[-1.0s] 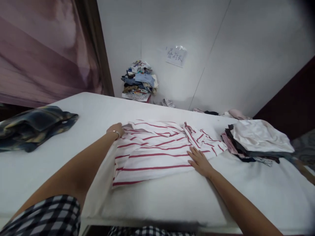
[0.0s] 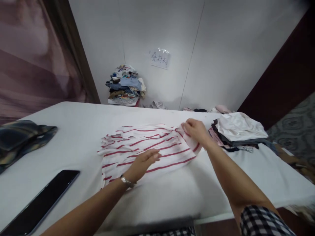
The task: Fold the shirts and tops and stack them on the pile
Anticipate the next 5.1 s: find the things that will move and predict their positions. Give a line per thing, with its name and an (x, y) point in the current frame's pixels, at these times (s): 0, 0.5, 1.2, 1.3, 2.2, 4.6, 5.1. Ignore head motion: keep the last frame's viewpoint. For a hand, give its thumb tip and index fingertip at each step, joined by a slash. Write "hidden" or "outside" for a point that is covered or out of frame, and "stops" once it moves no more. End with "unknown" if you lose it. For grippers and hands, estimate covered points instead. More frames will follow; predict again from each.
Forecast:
white shirt with red stripes: (150, 148) (154, 156) (153, 159) (153, 159) (154, 153) (155, 151) (156, 160)
left hand: (157, 153)/(160, 151) (163, 171)/(169, 175) (163, 181)/(171, 177) (157, 179)/(166, 175) (152, 196)/(151, 192) (115, 178)/(110, 167) (102, 191)/(101, 175)
right hand: (183, 125)/(184, 130) (205, 154)/(204, 151) (177, 145)/(178, 137) (176, 149)/(175, 141) (207, 151)/(210, 145) (203, 142)/(204, 138) unknown

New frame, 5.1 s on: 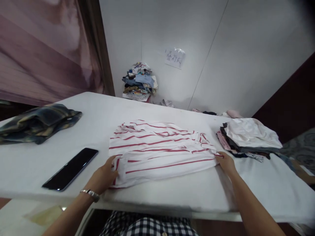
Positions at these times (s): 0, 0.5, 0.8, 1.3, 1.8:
left hand: (115, 170)/(114, 157) (127, 114)/(124, 114) (136, 121)/(130, 121) (140, 105)/(139, 104) (152, 128)/(152, 124)

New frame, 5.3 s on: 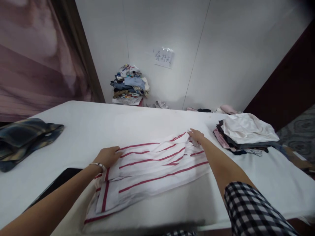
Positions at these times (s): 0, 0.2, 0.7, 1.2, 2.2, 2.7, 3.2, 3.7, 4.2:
white shirt with red stripes: (153, 169) (152, 168) (154, 167) (163, 164) (167, 164) (181, 163) (183, 159) (176, 159) (174, 164)
left hand: (122, 152)/(119, 154) (121, 148)/(118, 153) (126, 149)/(124, 151) (114, 156)/(109, 152) (115, 170)/(112, 166) (151, 147)/(148, 148) (147, 154)/(141, 152) (144, 154)/(144, 152) (141, 157)/(140, 158)
right hand: (188, 133)/(190, 130) (192, 132)/(192, 133) (189, 134)/(188, 130) (169, 157)/(168, 147) (140, 179)/(141, 165) (159, 153)/(155, 147) (175, 145)/(169, 140) (168, 154)/(173, 141) (151, 154)/(155, 139)

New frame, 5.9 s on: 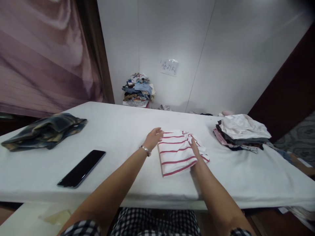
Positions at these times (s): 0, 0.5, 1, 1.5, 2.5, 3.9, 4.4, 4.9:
white shirt with red stripes: (180, 152) (177, 149) (176, 151) (175, 152) (176, 155) (181, 130) (173, 153) (172, 154)
left hand: (164, 133)/(162, 129) (159, 146)/(156, 145) (163, 143)/(161, 146) (160, 147)/(158, 146) (177, 130)/(170, 133) unknown

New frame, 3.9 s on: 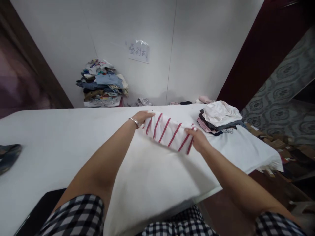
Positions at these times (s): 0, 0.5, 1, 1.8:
white shirt with red stripes: (169, 132) (166, 160) (164, 161) (163, 161)
right hand: (184, 130)/(185, 126) (190, 169)/(186, 162) (187, 152)/(185, 147) (169, 161)/(166, 149)

